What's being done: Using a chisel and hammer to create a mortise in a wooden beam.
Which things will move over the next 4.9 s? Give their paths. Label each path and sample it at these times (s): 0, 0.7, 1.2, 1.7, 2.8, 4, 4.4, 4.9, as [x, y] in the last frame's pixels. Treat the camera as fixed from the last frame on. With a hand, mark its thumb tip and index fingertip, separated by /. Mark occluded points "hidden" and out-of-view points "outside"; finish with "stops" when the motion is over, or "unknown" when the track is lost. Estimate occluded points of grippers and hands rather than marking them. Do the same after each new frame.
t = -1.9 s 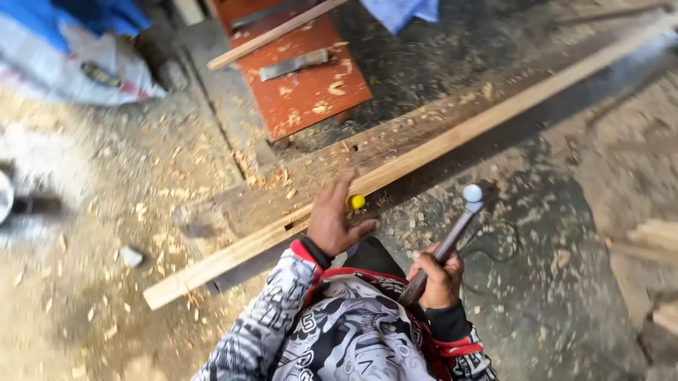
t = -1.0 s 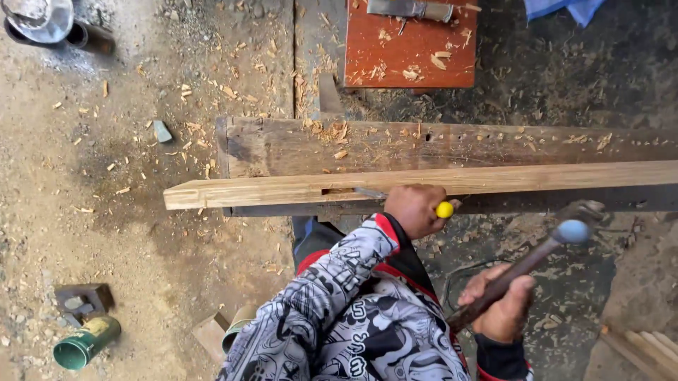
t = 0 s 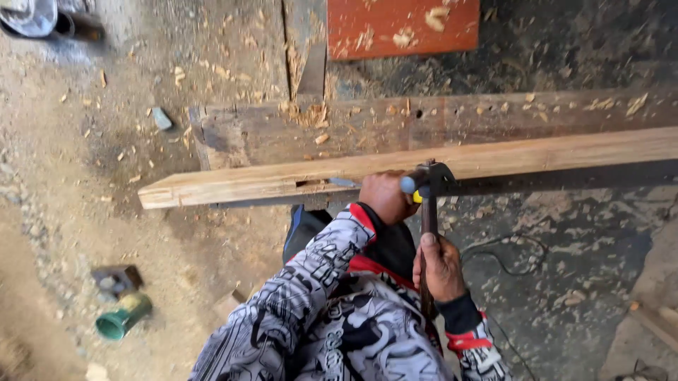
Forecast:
yellow-handled chisel: [379, 189] [390, 185] [383, 181] [310, 196] [352, 171] [370, 171] [362, 175] [287, 203]
claw hammer: [429, 228] [509, 237] [486, 231] [480, 229] [399, 206] [565, 235] [532, 212] [453, 215]
left hand: [417, 199]/[416, 178] [425, 197]/[419, 185] [419, 185]/[412, 179] [339, 185]/[320, 197] [391, 177]/[384, 168] [410, 181]/[400, 172] [399, 179]/[389, 169] [311, 194]/[298, 206]
right hand: [429, 235]/[421, 256] [445, 240]/[453, 242] [433, 242]/[440, 242] [446, 243]/[452, 250] [380, 234]/[385, 230] [519, 225]/[530, 232] [495, 218]/[503, 219] [427, 241]/[438, 242]

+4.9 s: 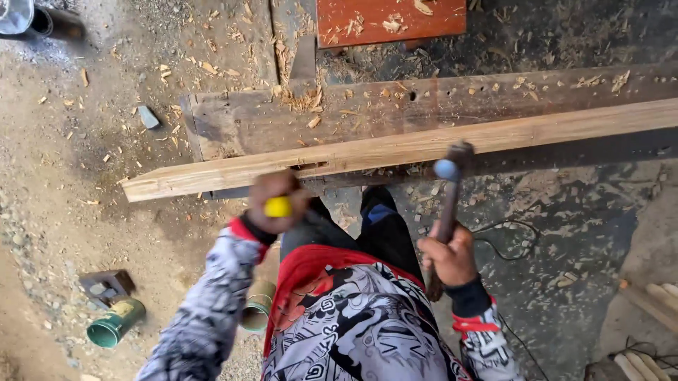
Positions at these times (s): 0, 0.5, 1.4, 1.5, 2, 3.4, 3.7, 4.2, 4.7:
yellow-handled chisel: [282, 198] [357, 175] [271, 187] [268, 193] [406, 211] [212, 280] [245, 266] hidden hidden
claw hammer: [448, 215] [575, 243] [528, 312] [538, 313] [539, 327] outside outside outside outside
left hand: [306, 189]/[292, 201] [399, 180]/[390, 172] [330, 169]/[309, 169] [324, 179]/[302, 178] [429, 220]/[415, 209] [276, 302]/[271, 278] [272, 296]/[258, 272] unknown
right hand: [422, 241]/[432, 242] [526, 244]/[541, 244] [490, 304]/[501, 311] [500, 312]/[511, 317] [494, 322]/[507, 327] outside outside outside [361, 365]/[354, 368]

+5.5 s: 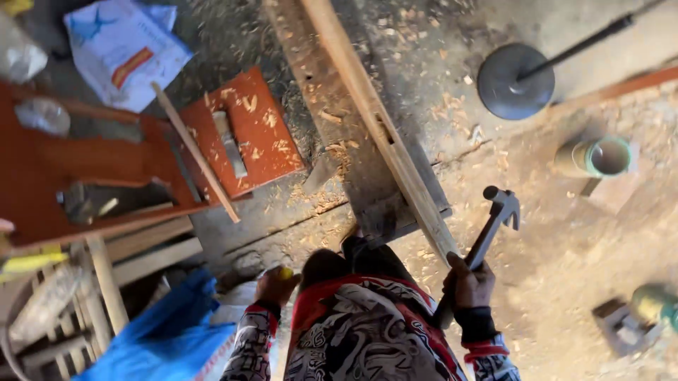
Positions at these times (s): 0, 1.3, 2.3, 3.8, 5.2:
yellow-handled chisel: [282, 276] [410, 109] [411, 111] [407, 52] [408, 101]
claw hammer: [476, 254] [419, 205] [380, 171] [436, 254] [378, 169]
left hand: [300, 284]/[289, 283] [419, 145]/[422, 139] [419, 136]/[423, 129] [420, 74]/[417, 71] [417, 129]/[419, 121]
right hand: [450, 261]/[458, 272] [396, 180]/[397, 189] [359, 170]/[360, 173] [364, 214]/[369, 213] [361, 165]/[359, 165]

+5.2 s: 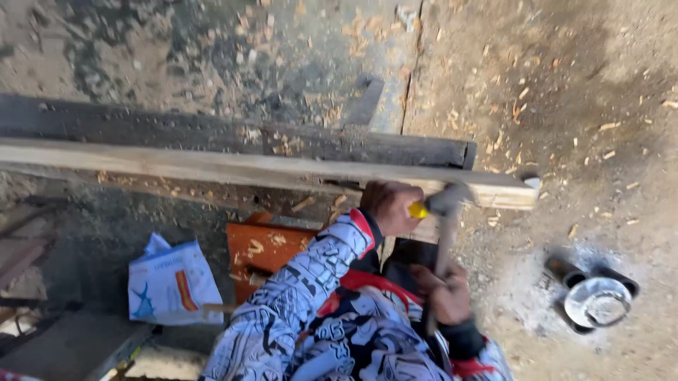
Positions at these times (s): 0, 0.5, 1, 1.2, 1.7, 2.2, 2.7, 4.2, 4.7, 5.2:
yellow-handled chisel: [387, 200] [380, 196] [338, 199] [340, 205] [393, 203] [385, 201] [385, 199] [367, 202] [295, 243] [328, 210]
claw hammer: [442, 252] [454, 251] [459, 250] [498, 260] [506, 262] [546, 282] [555, 294] hidden hidden [611, 179]
left hand: [425, 206]/[416, 200] [414, 201]/[411, 194] [373, 210]/[358, 203] [373, 207]/[362, 204] [437, 217]/[423, 210] [427, 209]/[412, 207] [423, 207]/[410, 202] [391, 205]/[381, 196] [321, 221]/[291, 195] [339, 216]/[310, 183]
right hand: [429, 270]/[427, 271] [440, 263]/[438, 263] [433, 265]/[433, 269] [458, 270]/[461, 278] [463, 274]/[466, 280] [462, 272]/[466, 275] [453, 276]/[451, 281] unknown

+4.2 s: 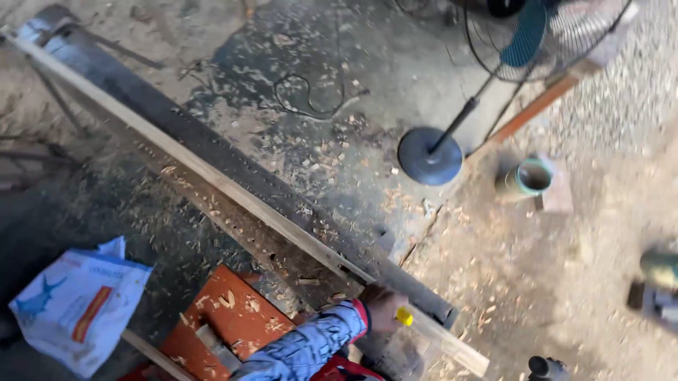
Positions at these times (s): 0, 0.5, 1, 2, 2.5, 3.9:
yellow-handled chisel: [383, 301] [310, 297] [341, 292] [368, 304] [372, 299] [368, 289]
claw hammer: hidden hidden [572, 372] outside outside [461, 354]
left hand: [400, 314]/[398, 302] [341, 293]/[333, 260] [344, 303]/[342, 262] [390, 324]/[388, 314] [400, 322]/[397, 310] [392, 306]/[388, 290]

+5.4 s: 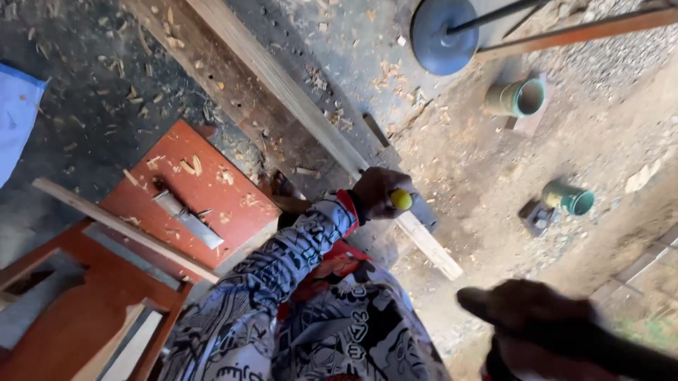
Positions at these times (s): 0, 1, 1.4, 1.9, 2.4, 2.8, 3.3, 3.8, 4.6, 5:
yellow-handled chisel: [387, 189] [408, 215] [385, 186] [337, 139] [369, 139] [432, 229] [441, 223] [441, 219] [424, 212] [418, 172]
claw hammer: [583, 341] [428, 209] [427, 211] [424, 207] [427, 205] [442, 216] [468, 292] [498, 343] [405, 260] [412, 301]
left hand: [416, 203]/[402, 193] [424, 243]/[421, 231] [396, 176]/[384, 174] [321, 108]/[318, 130] [338, 106]/[343, 126] [450, 253]/[446, 244] [456, 248]/[454, 241] [455, 238]/[449, 231] [435, 233]/[434, 223] [422, 180]/[417, 176]
right hand: [470, 273]/[462, 279] [414, 229]/[426, 238] [414, 226]/[426, 233] [410, 223]/[420, 228] [411, 225]/[427, 227] [425, 228]/[428, 232] [444, 283]/[441, 291] [470, 312]/[468, 317] [387, 271]/[386, 274] [389, 311]/[390, 314]

